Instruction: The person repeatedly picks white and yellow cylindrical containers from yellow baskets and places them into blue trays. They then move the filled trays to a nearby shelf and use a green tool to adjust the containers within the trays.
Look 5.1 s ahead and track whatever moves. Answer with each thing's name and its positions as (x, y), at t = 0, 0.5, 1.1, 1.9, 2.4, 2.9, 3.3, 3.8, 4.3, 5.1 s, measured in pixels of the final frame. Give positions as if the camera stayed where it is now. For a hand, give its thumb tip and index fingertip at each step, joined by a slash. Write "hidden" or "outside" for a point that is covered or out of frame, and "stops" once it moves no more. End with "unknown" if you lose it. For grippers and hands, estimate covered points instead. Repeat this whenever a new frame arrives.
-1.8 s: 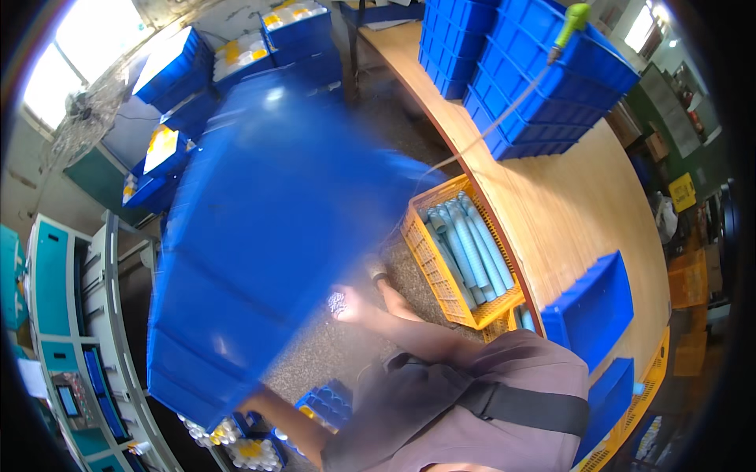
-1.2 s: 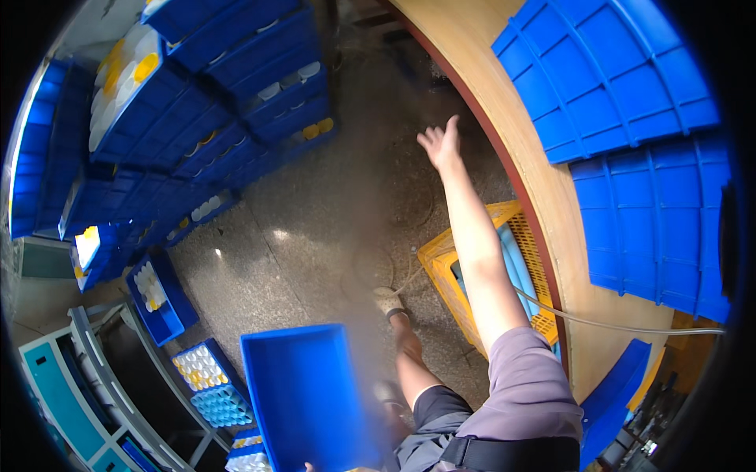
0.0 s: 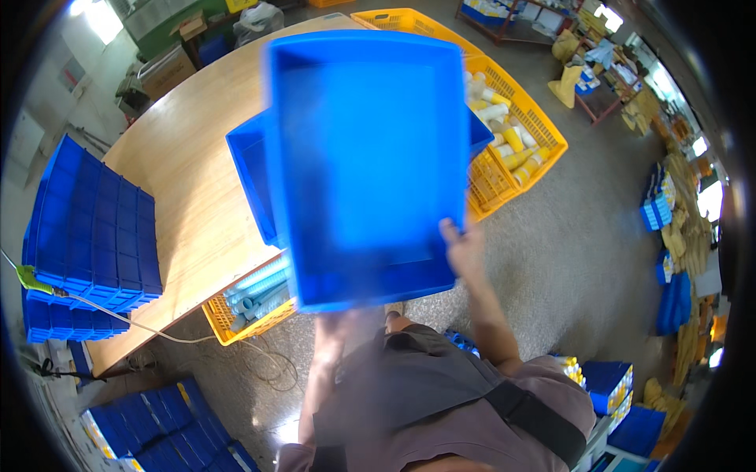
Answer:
blue plastic tray: (366, 165) (400, 155) (332, 138) (348, 132) stops
blue plastic tray: (252, 177) (268, 140) (206, 187) (248, 189) (273, 168) stops
stack of white and yellow cups: hidden hidden hidden (451, 112) (442, 93) (434, 94) (421, 112) (427, 130) (436, 111) (426, 114)
left hand: (354, 309)/(344, 288) (278, 185)/(277, 186) (211, 232)/(203, 232) (296, 207)/(275, 207) (438, 82)/(443, 96) (419, 82)/(434, 89) (409, 89)/(427, 100) (422, 108)/(430, 123) (433, 98)/(446, 107) (444, 106)/(434, 118)
right hand: (441, 224)/(444, 213) (462, 176)/(454, 167) (383, 110)/(384, 113) (464, 123)/(464, 110) (444, 74)/(432, 87) (418, 89)/(408, 94) (412, 83)/(402, 92) (409, 101)/(400, 113) (432, 86)/(420, 94) (416, 94)/(409, 105)

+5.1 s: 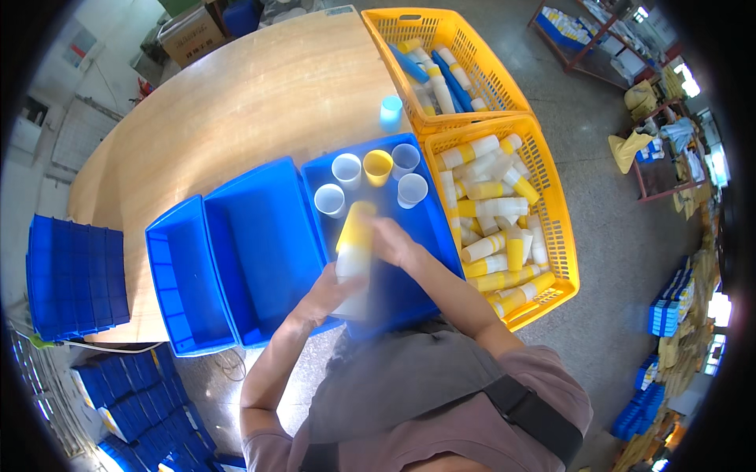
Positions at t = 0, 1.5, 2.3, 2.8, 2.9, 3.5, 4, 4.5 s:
stack of white and yellow cups: (354, 260) (379, 237) hidden hidden hidden hidden hidden hidden
stack of white and yellow cups: hidden hidden (470, 265) (360, 316) (351, 327) (267, 327) (267, 376) (362, 354)
left hand: (367, 275)/(364, 267) (365, 228)/(386, 235) (432, 242)/(451, 259) (373, 295)/(385, 298) (350, 307)/(367, 306) (220, 325)/(223, 304) (247, 387)/(230, 362) (358, 335)/(372, 332)
right hand: (362, 211)/(350, 221) (473, 227)/(474, 222) (470, 264)/(480, 228) (402, 259)/(390, 259) (395, 257)/(385, 258) (348, 298)/(325, 313) (328, 346)/(321, 325) (376, 255)/(363, 263)

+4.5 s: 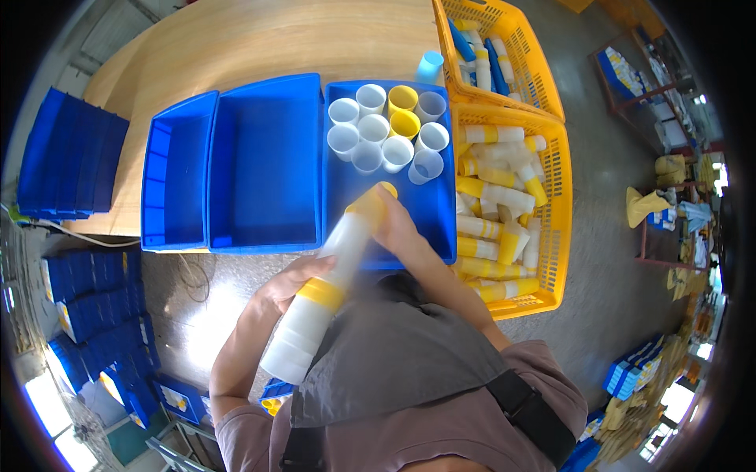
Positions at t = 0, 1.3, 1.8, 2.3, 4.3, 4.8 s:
stack of white and yellow cups: (328, 286) (340, 280) (381, 260) (362, 262) hidden hidden
yellow cup: hidden hidden hidden hidden (396, 247) (372, 244)
short stack of translucent cups: hidden hidden hidden hidden (495, 236) (418, 245)
left hand: (332, 258)/(346, 265) (334, 259)/(357, 268) (373, 257)/(391, 258) (327, 280)/(338, 257) (393, 277)/(387, 214) (358, 259)/(368, 229)
right hand: (374, 190)/(358, 195) (354, 242)/(351, 233) (411, 211)/(403, 207) (390, 236)/(370, 240) (492, 254)/(495, 253) (427, 253)/(432, 242)

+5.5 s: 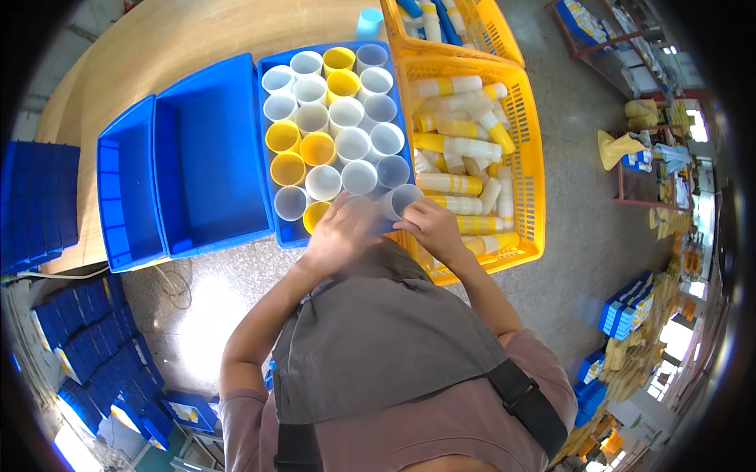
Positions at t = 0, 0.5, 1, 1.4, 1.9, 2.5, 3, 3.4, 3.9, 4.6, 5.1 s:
blue plastic tray: (337, 142) (337, 142) (337, 142) (337, 140) (309, 97) (92, 337) (75, 370) (57, 363) (58, 366) hidden hidden
short stack of translucent cups: (402, 203) (326, 202) (311, 221) hidden hidden hidden hidden hidden hidden hidden hidden
left hand: (374, 241)/(374, 209) (314, 244)/(312, 237) (291, 246)/(316, 241) (326, 214)/(330, 213) (282, 227)/(282, 210) (139, 365)/(143, 358) (147, 410)/(154, 409) (226, 398)/(231, 393) (196, 415)/(196, 413) (213, 432)/(215, 429) outside
right hand: (396, 227)/(412, 221) (348, 195)/(343, 202) (324, 244)/(313, 239) (396, 135)/(406, 124) (439, 119)/(442, 98) (115, 293)/(114, 287) (74, 333)/(74, 332) (42, 329)/(45, 319) (116, 365)/(118, 359) (167, 434)/(168, 431) outside

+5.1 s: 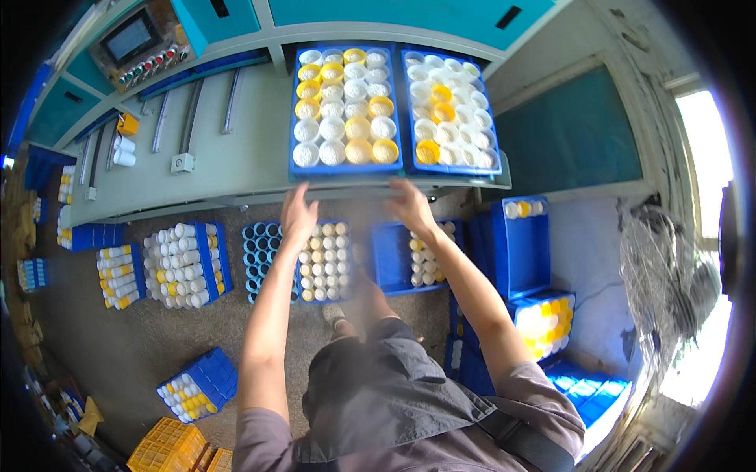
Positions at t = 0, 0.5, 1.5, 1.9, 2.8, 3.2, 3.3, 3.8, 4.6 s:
bunch of filled white and yellow cups: (345, 132) (347, 134) (343, 294) (330, 284) stops
bunch of filled white and yellow cups: (344, 73) (344, 73) (344, 73) (344, 73) (344, 73) (344, 73) (344, 73) (343, 83) (349, 269)
left hand: (313, 204)/(305, 186) (334, 134)/(333, 124) (334, 300)/(336, 284) (316, 296)/(319, 280) (321, 301)/(322, 281) (309, 147)/(307, 134) (317, 114)/(316, 95) (330, 81)/(334, 68) (340, 276)/(344, 257)
right hand: (390, 205)/(393, 185) (363, 148)/(362, 125) (359, 299)/(354, 281) (346, 296)/(344, 278) (344, 293)/(344, 275) (372, 155)/(370, 142) (369, 116)/(370, 96) (362, 93)/(361, 73) (370, 284)/(368, 254)

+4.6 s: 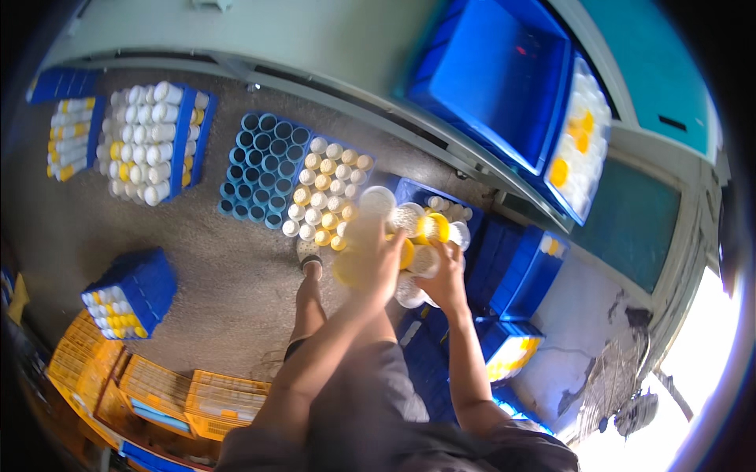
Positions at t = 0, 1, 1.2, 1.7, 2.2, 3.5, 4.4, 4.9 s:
bunch of filled white and yellow cups: (402, 245) (338, 170) stops
few filled yellow and white cups: hidden hidden hidden (562, 176) (579, 192) (544, 258) stops
few filled white cups: hidden hidden hidden (582, 201) (581, 194) (559, 263) stops
bunch of filled white cups: hidden hidden hidden hidden hidden hidden (603, 221) (535, 307)
bunch of filled white cups: hidden hidden hidden hidden hidden hidden (582, 139) (633, 214)
left hand: (385, 247)/(401, 227) (324, 181)/(334, 159) (347, 200)/(350, 182) (556, 183)/(549, 174) (584, 203)/(571, 199) (550, 268)/(545, 267) (585, 141)/(582, 139) (632, 232)/(631, 229)
right hand: (416, 272)/(432, 237) (348, 195)/(356, 168) (359, 208)/(367, 191) (573, 194)/(578, 201) (578, 192)/(578, 191) (559, 266)/(560, 264) (608, 248)/(610, 233) (538, 320)/(540, 309)

